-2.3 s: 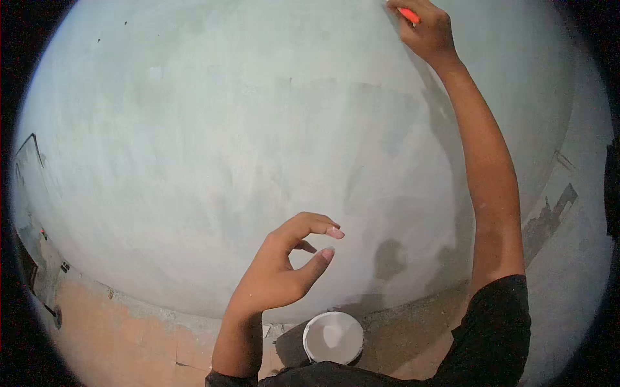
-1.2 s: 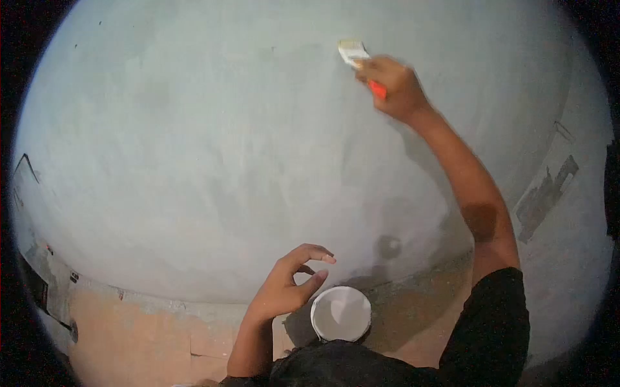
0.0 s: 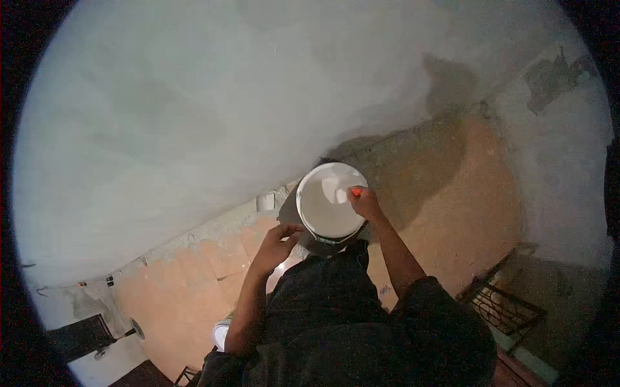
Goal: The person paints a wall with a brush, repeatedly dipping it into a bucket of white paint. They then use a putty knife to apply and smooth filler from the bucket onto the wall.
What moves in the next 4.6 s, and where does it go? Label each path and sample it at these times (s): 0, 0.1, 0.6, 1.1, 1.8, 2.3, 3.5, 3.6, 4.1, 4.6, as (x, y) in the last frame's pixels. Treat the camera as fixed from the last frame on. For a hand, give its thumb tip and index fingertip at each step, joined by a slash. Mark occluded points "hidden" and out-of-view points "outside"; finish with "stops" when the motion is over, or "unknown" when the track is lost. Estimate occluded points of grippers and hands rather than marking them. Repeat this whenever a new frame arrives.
paintbrush with yellow and orange handle: (347, 194) (345, 196) (343, 200) (340, 203) (341, 205) (360, 215) (368, 209) (371, 210) (369, 206) (359, 203)
left hand: (299, 233)/(302, 229) (304, 237)/(308, 232) (312, 247)/(315, 243) (302, 254)/(305, 250) (305, 249)/(307, 246) (332, 241)/(335, 236) (361, 238)/(363, 232) (364, 237)/(366, 232) stops
right hand: (349, 192)/(352, 192) (346, 194)/(347, 191) (338, 199)/(341, 197) (337, 201)/(340, 201) (346, 199)/(343, 202) (364, 223)/(361, 218) (382, 216)/(375, 209) (383, 218)/(376, 210) (380, 216)/(371, 204) (369, 210)/(363, 208)

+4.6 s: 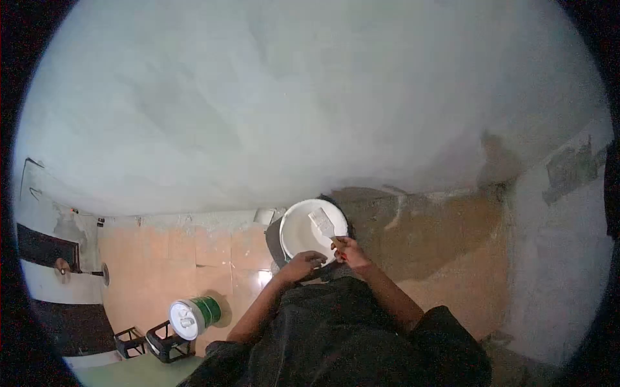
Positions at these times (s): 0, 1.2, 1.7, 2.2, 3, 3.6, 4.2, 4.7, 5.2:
paintbrush with yellow and orange handle: (329, 234) (216, 58) (270, 103) outside outside (255, 95) outside (249, 51) hidden
left hand: (322, 260)/(325, 259) (199, 202)/(207, 195) (201, 188)/(210, 184) (191, 190)/(201, 185) (182, 183)/(189, 175) (149, 151)/(156, 138) (137, 159)/(143, 146) stops
right hand: (335, 242)/(332, 239) (223, 82)/(227, 60) (273, 107)/(276, 105) (220, 2)/outside outside (260, 101)/(264, 96) outside (254, 52)/(259, 50) unknown

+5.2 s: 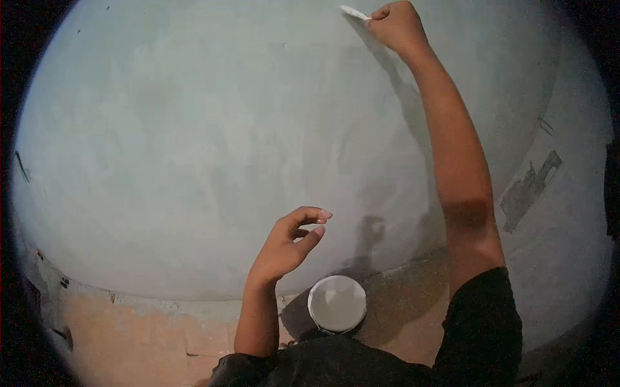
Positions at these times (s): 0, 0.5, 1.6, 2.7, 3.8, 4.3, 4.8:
paintbrush with yellow and orange handle: (365, 17) (333, 169) (333, 187) (324, 176) (340, 101) (354, 55) (344, 148)
left hand: (322, 230)/(328, 218) (323, 232)/(328, 219) (321, 229)/(327, 220) (327, 228)/(333, 219) (317, 210)/(329, 196) (333, 214)/(346, 201) (336, 210)/(347, 198)
right hand: (374, 27)/(390, 22) (336, 182)/(333, 175) (335, 197)/(332, 191) (331, 183)/(329, 177) (347, 119)/(342, 110) (353, 59)/(354, 66) (340, 146)/(338, 160)

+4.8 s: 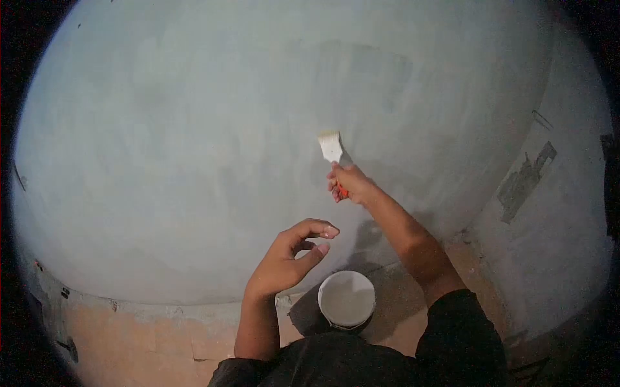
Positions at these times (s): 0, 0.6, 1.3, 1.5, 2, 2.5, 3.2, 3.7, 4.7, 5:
paintbrush with yellow and orange handle: (335, 163) (344, 84) (348, 263) (359, 292) (354, 292) (341, 280) (337, 278) (330, 296) (344, 265) (347, 246)
left hand: (323, 248)/(334, 236) (310, 250)/(320, 237) (312, 245)/(318, 241) (317, 247)/(323, 244) (339, 286)/(339, 287) (329, 295)/(332, 293) (328, 289)/(329, 291) (313, 285)/(316, 286) (327, 275)/(330, 275) (340, 282)/(342, 277)
right hand: (332, 161)/(330, 176) (348, 78)/(342, 98) (348, 261)/(349, 275) (361, 293)/(363, 300) (356, 291)/(356, 295) (343, 279)/(341, 282) (339, 276)/(338, 278) (334, 301)/(331, 295) (355, 278)/(346, 272) (359, 263)/(347, 254)

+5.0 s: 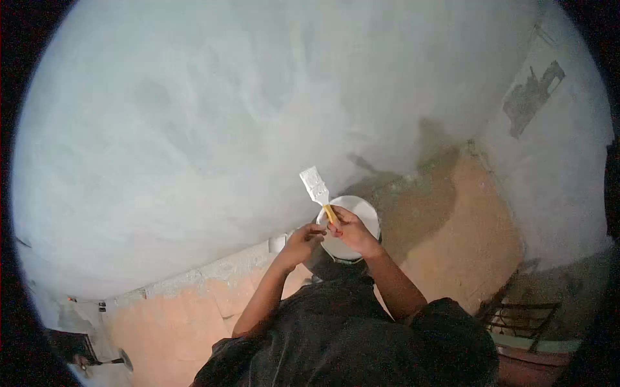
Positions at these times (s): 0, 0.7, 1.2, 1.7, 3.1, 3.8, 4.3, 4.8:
paintbrush with yellow and orange handle: (324, 200) (306, 121) (258, 75) (285, 132) outside (264, 101) outside (272, 126)
left hand: (321, 237)/(324, 231) (270, 217)/(274, 210) (232, 204)/(236, 191) (223, 194)/(227, 183) (193, 173)/(197, 151) (189, 187)/(191, 164) (210, 211)/(213, 188) (234, 235)/(238, 219)
right hand: (337, 217)/(326, 207) (316, 144)/(317, 120) (280, 96)/(268, 71) (294, 144)/(292, 140) outside (279, 111)/(277, 101) outside (281, 141)/(275, 135)

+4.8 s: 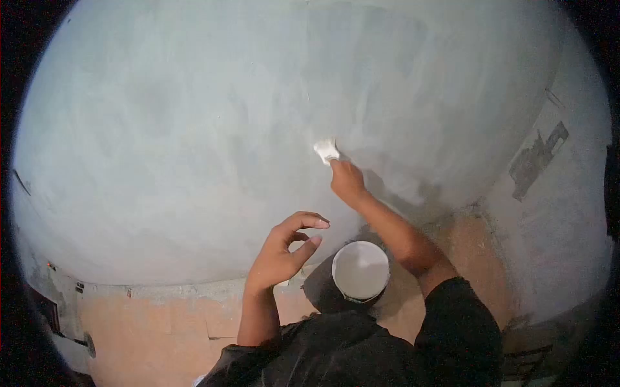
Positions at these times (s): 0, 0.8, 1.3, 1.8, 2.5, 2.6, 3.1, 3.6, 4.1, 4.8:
paintbrush with yellow and orange handle: (332, 159) (333, 104) (328, 208) (354, 121) (340, 164) (347, 128) (336, 181) (351, 120) (337, 228) (369, 275)
left hand: (317, 240)/(326, 226) (327, 263)/(336, 255) (329, 257)/(337, 250) (336, 259)/(344, 251) (335, 253)/(343, 246) (333, 255)/(342, 247) (334, 251)/(340, 244) (339, 245)/(344, 238) (345, 263)/(346, 255) (379, 293)/(375, 289)
right hand: (338, 173)/(333, 167) (338, 106)/(336, 114) (326, 206)/(323, 217) (357, 119)/(347, 137) (342, 158)/(337, 171) (352, 119)/(345, 137) (337, 180)/(329, 197) (355, 121)/(348, 136) (339, 229)/(338, 240) (372, 280)/(372, 281)

